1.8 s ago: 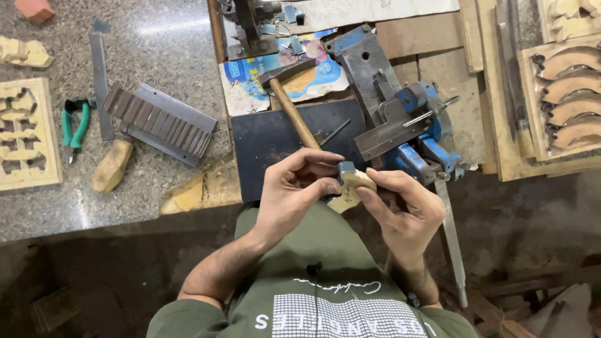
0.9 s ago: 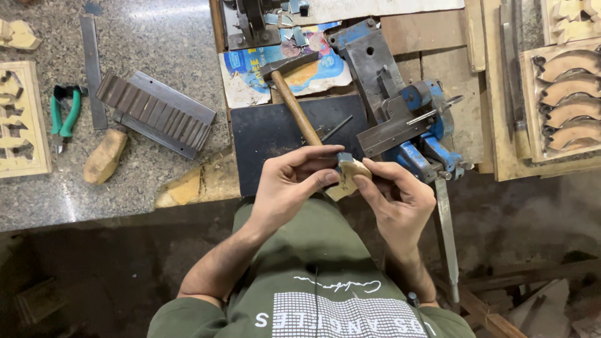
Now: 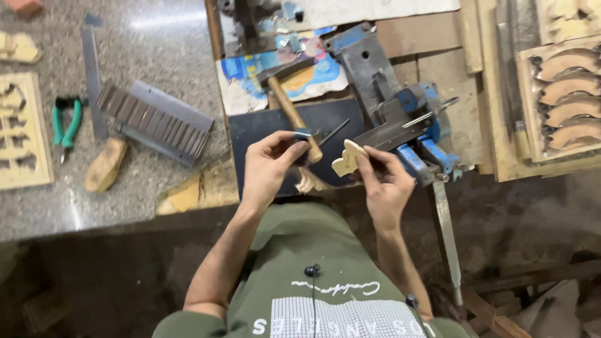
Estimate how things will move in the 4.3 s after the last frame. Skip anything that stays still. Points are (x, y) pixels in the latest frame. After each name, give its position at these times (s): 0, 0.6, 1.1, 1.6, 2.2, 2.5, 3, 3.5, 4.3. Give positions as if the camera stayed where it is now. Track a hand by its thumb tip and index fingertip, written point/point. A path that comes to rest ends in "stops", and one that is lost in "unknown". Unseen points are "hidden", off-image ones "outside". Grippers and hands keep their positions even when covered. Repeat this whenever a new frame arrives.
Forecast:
small bent steel strip: (303, 134) (371, 82) (376, 72) (373, 77) (372, 78) (370, 76) (364, 73) (372, 77) (390, 68)
long steel lever of the blue bender: (447, 235) (469, 219) (439, 243) (437, 254) (429, 247) (431, 249) (424, 241) (434, 248) (429, 231)
left hand: (306, 147)/(310, 140) (368, 87)/(365, 79) (376, 78)/(373, 70) (373, 83)/(367, 80) (374, 84)/(367, 85) (370, 86)/(364, 86) (367, 86)/(363, 83) (368, 86)/(363, 85) (385, 79)/(388, 65)
right hand: (358, 160)/(363, 151) (445, 216)/(462, 210) (454, 283)/(469, 290) (458, 303)/(472, 312) (445, 291)/(457, 297) (447, 292)/(460, 300) (443, 287)/(455, 295) (443, 287)/(455, 292) (435, 270)/(446, 275)

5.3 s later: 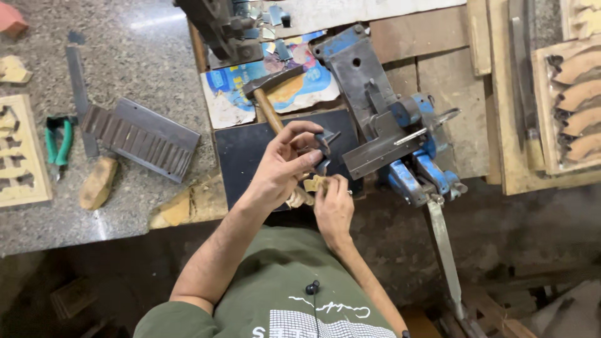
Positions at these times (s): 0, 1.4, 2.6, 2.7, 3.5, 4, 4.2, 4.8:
small bent steel strip: (322, 148) (357, 163) (325, 145) (325, 145) (376, 148) (367, 73) (369, 69) (382, 65)
flat wooden template piece: (315, 184) (363, 179) (321, 191) (323, 180) (329, 164) stops
left hand: (317, 153)/(316, 127) (345, 186)/(350, 155) (328, 158)/(325, 134) (327, 154)/(322, 135) (370, 150)/(375, 142) (365, 77)/(372, 71) (360, 74)/(368, 67) (364, 68)/(375, 61)
right hand: (319, 186)/(328, 174) (370, 184)/(383, 162) (324, 192)/(329, 181) (328, 185)/(338, 167) (437, 175)/(460, 158) (458, 280)/(469, 292) (484, 305)/(499, 312) (474, 291)/(486, 296)

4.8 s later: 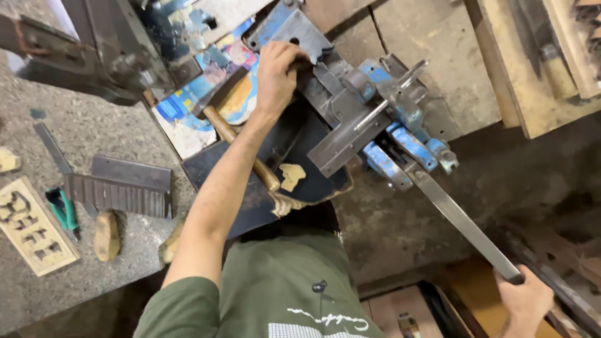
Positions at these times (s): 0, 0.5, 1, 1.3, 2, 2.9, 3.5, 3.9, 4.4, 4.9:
small bent steel strip: (314, 58) (315, 62) (310, 67) (306, 77) (293, 114) (280, 214) (229, 201) (239, 213) (245, 218) (231, 239)
flat wooden template piece: (291, 177) (291, 177) (291, 177) (291, 177) (291, 177) (291, 183) (290, 187) (309, 190) (300, 196) (310, 205)
long steel lever of the blue bender: (466, 225) (468, 229) (486, 239) (489, 235) (446, 215) (441, 253) stops
left hand: (294, 67)/(302, 58) (299, 72)/(306, 64) (298, 71)/(289, 53) (328, 36)/(323, 34) (292, 124)/(287, 111) (277, 225)/(281, 203) (233, 220)/(225, 184) (249, 234)/(236, 194) (244, 238)/(241, 203) (232, 262)/(220, 217)
right hand: (495, 268)/(511, 271) (500, 275)/(513, 278) (532, 287)/(545, 286) (530, 283)/(539, 280) (455, 247)/(473, 240) (283, 210)/(278, 205) (274, 208)/(283, 188) (298, 217)/(305, 198) (284, 226)/(290, 208) (286, 238)/(293, 218)

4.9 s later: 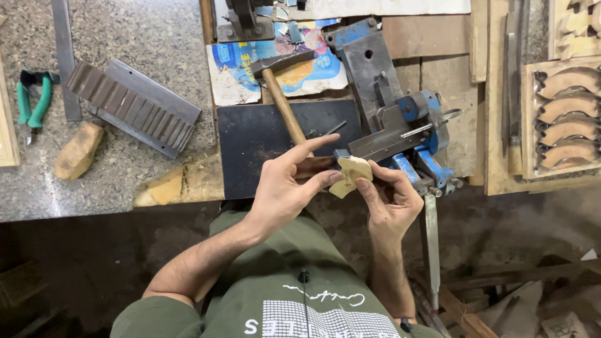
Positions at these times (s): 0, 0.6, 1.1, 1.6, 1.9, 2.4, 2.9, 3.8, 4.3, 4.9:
small bent steel strip: (341, 155) (351, 160) (346, 156) (329, 100) (372, 70) (383, 71) (384, 73) (395, 23) (396, 116) (329, 129)
flat wooden template piece: (350, 176) (351, 180) (346, 177) (308, 170) (308, 170) (308, 170) (308, 170) (308, 170) (308, 170) (310, 181)
long steel lever of the blue bender: (432, 247) (432, 247) (432, 247) (432, 247) (435, 225) (439, 251) (436, 249) (441, 246) (435, 253) (435, 253)
left hand: (336, 175)/(335, 135) (345, 180)/(343, 141) (339, 171)/(340, 148) (327, 115)/(325, 99) (372, 76)/(375, 62) (381, 74)/(385, 66) (381, 74)/(387, 67) (391, 26)/(395, 12) (391, 125)/(394, 97) (326, 143)/(333, 117)
right hand: (361, 179)/(372, 164) (367, 185)/(378, 171) (364, 180)/(374, 168) (332, 182)/(341, 168) (427, 246)/(455, 237) (465, 301)/(480, 307) (449, 283)/(460, 287) (452, 284)/(465, 285) (421, 220)/(427, 219) (306, 185)/(318, 175)

